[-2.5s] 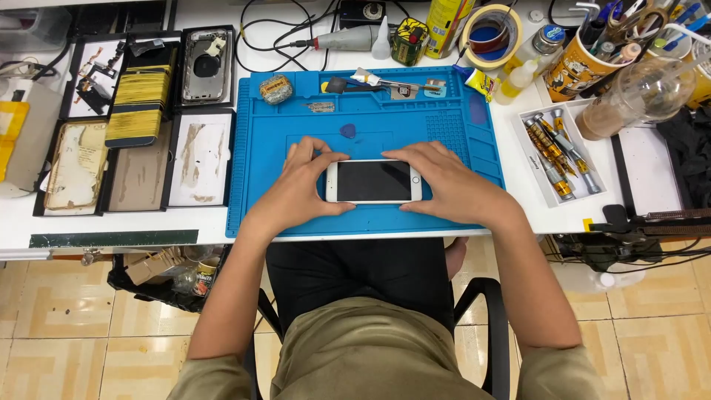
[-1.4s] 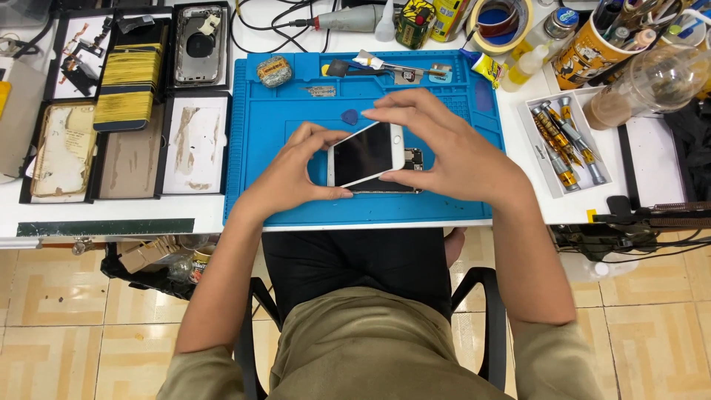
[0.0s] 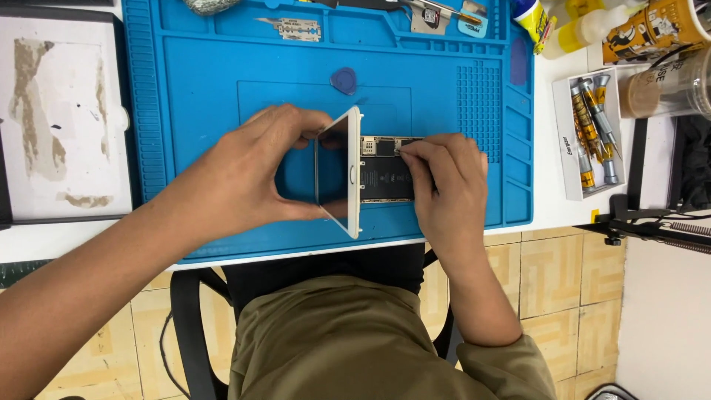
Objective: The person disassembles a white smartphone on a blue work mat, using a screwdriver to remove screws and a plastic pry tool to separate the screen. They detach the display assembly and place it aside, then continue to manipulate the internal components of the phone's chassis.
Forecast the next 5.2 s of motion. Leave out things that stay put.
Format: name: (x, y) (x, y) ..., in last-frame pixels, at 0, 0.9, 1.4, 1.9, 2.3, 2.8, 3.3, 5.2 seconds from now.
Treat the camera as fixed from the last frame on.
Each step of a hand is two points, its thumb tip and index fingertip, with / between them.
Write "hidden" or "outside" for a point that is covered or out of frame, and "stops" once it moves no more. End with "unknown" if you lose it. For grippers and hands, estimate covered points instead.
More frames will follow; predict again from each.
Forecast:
white smartphone: (372, 172) (368, 173) (373, 175) (368, 179) (368, 181) (380, 186) (389, 187) (377, 178)
left hand: (334, 222)/(334, 131) (331, 227)/(334, 125) (332, 227)/(335, 129) (326, 233)/(332, 131) (328, 234)/(332, 133) (333, 235)/(338, 138) (339, 234)/(342, 146) (335, 226)/(333, 147)
right hand: (409, 153)/(404, 150) (410, 154)/(401, 152) (410, 154)/(402, 154) (398, 156)/(396, 156) (403, 156)/(403, 157) (404, 262)/(406, 262) (163, 375)/(178, 367) unknown

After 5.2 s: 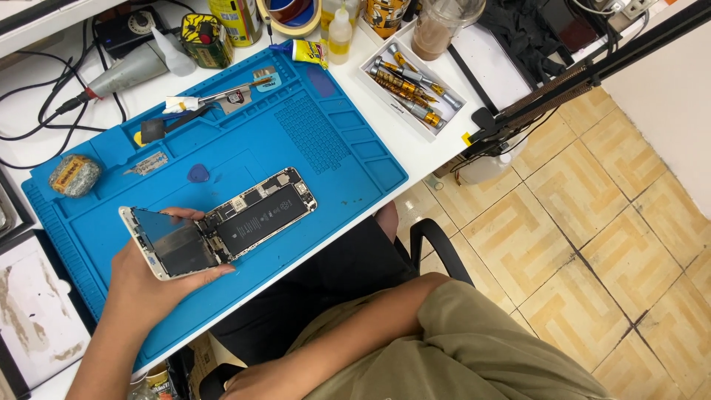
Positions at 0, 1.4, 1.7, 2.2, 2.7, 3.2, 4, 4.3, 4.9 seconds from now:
gold and silver screwdriver: hidden hidden hidden (390, 33) (308, 156) (319, 156) (389, 64) hidden hidden
worn gold patterned screwdriver: (398, 86) (398, 86) (398, 86) (398, 86) (398, 86) (398, 86) (398, 86) (394, 83) (411, 66)
left hand: (229, 270)/(200, 219) (236, 270)/(204, 218) (229, 270)/(193, 212) (226, 272)/(186, 207) (226, 267)/(190, 211) (231, 281)/(203, 213) (236, 274)/(205, 212) (230, 270)/(195, 215) (229, 273)/(194, 217)

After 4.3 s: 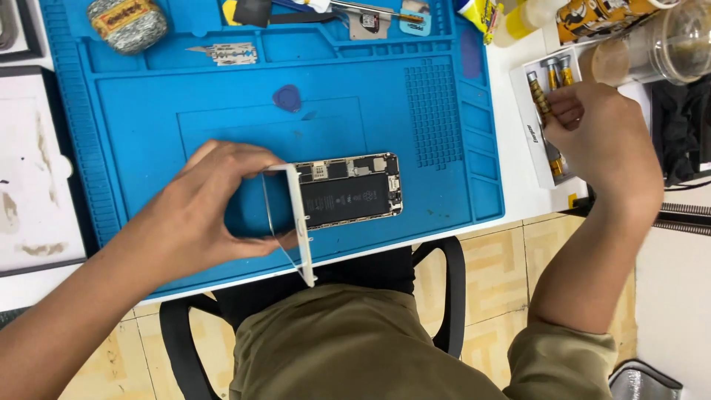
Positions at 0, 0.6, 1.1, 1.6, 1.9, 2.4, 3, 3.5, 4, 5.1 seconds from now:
white smartphone: (337, 193) (330, 196) (326, 196) (326, 195) (325, 197) (325, 198) (326, 206) (326, 203) (327, 203) (335, 202)
worn gold patterned screwdriver: (543, 106) (586, 103) (416, 149) (387, 145) (385, 147) (360, 168) (371, 188) (384, 173) (385, 171) (475, 153)
left hand: (285, 246)/(278, 166) (281, 248)/(276, 167) (283, 246)/(273, 171) (280, 247)/(274, 171) (280, 247)/(274, 171) (281, 249)/(274, 170) (280, 260)/(273, 174) stops
right hand: (558, 124)/(551, 99) (599, 106)/(593, 94) (410, 149)/(473, 114) (385, 148)/(425, 118) (381, 150)/(422, 120) (353, 169)/(368, 157) (366, 195)/(392, 166) (366, 179)/(402, 141) (366, 178)/(412, 142) (461, 141)/(439, 126)

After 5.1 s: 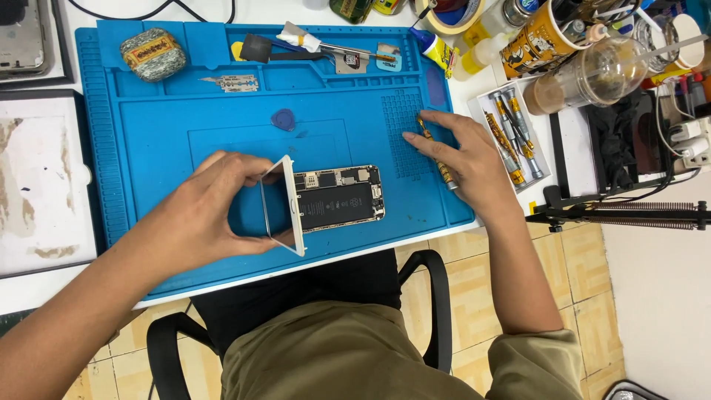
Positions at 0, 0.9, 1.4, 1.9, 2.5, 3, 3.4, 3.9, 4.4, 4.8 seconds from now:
white smartphone: (324, 200) (326, 200) (324, 198) (321, 200) (316, 205) (305, 220) (282, 226) (323, 215) stops
worn gold patterned screwdriver: (438, 156) (450, 150) (453, 134) (370, 147) (354, 190) (358, 187) (362, 184) (367, 179) (368, 175) (388, 162)
left hand: (276, 252)/(274, 172) (277, 252)/(275, 172) (278, 249)/(274, 172) (280, 249)/(276, 174) (280, 255)/(272, 174) (283, 273)/(282, 197) (264, 280)/(258, 200) (286, 265)/(282, 184) (284, 263)/(278, 185) (281, 259)/(276, 183)
right hand: (428, 150)/(409, 137) (426, 144)/(424, 135) (428, 135)/(458, 113) (357, 158)/(393, 119) (336, 184)/(351, 153) unknown

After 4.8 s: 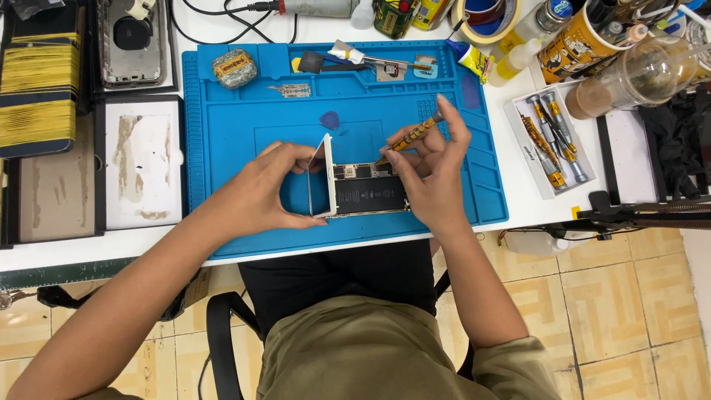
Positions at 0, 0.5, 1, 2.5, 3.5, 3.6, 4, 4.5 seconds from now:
worn gold patterned screwdriver: (411, 137) (524, 81) (503, 84) (561, 128) (525, 134) stops
right hand: (395, 150)/(450, 98) (496, 78)/(476, 86) (478, 84)/(469, 91) (555, 133)/(566, 166) (384, 182)/(371, 171) (389, 184)/(371, 171) (374, 185)/(370, 183) (377, 184)/(371, 181)

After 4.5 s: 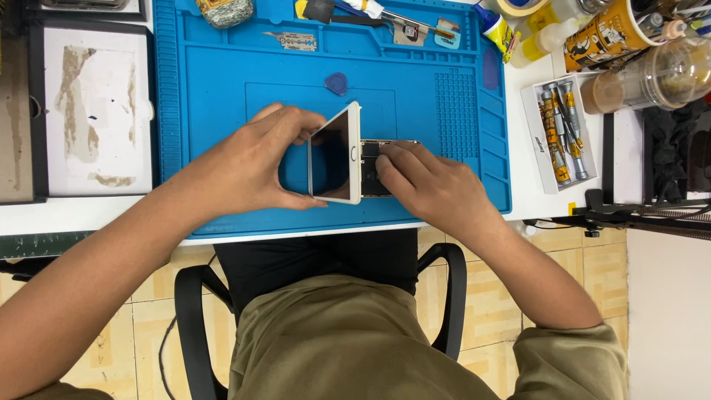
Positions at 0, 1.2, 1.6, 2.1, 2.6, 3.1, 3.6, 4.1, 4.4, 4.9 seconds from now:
small metal connector bracket: hidden (496, 88) (483, 88) (468, 89) stops
right hand: (388, 165)/(384, 162) (498, 93)/(512, 85) (486, 82)/(485, 85) (412, 149)/(412, 147) (422, 134)/(414, 124) (438, 121)/(441, 116) (479, 81)/(484, 78) (468, 112)/(470, 104) (393, 155)/(389, 149) (388, 153)/(388, 154)

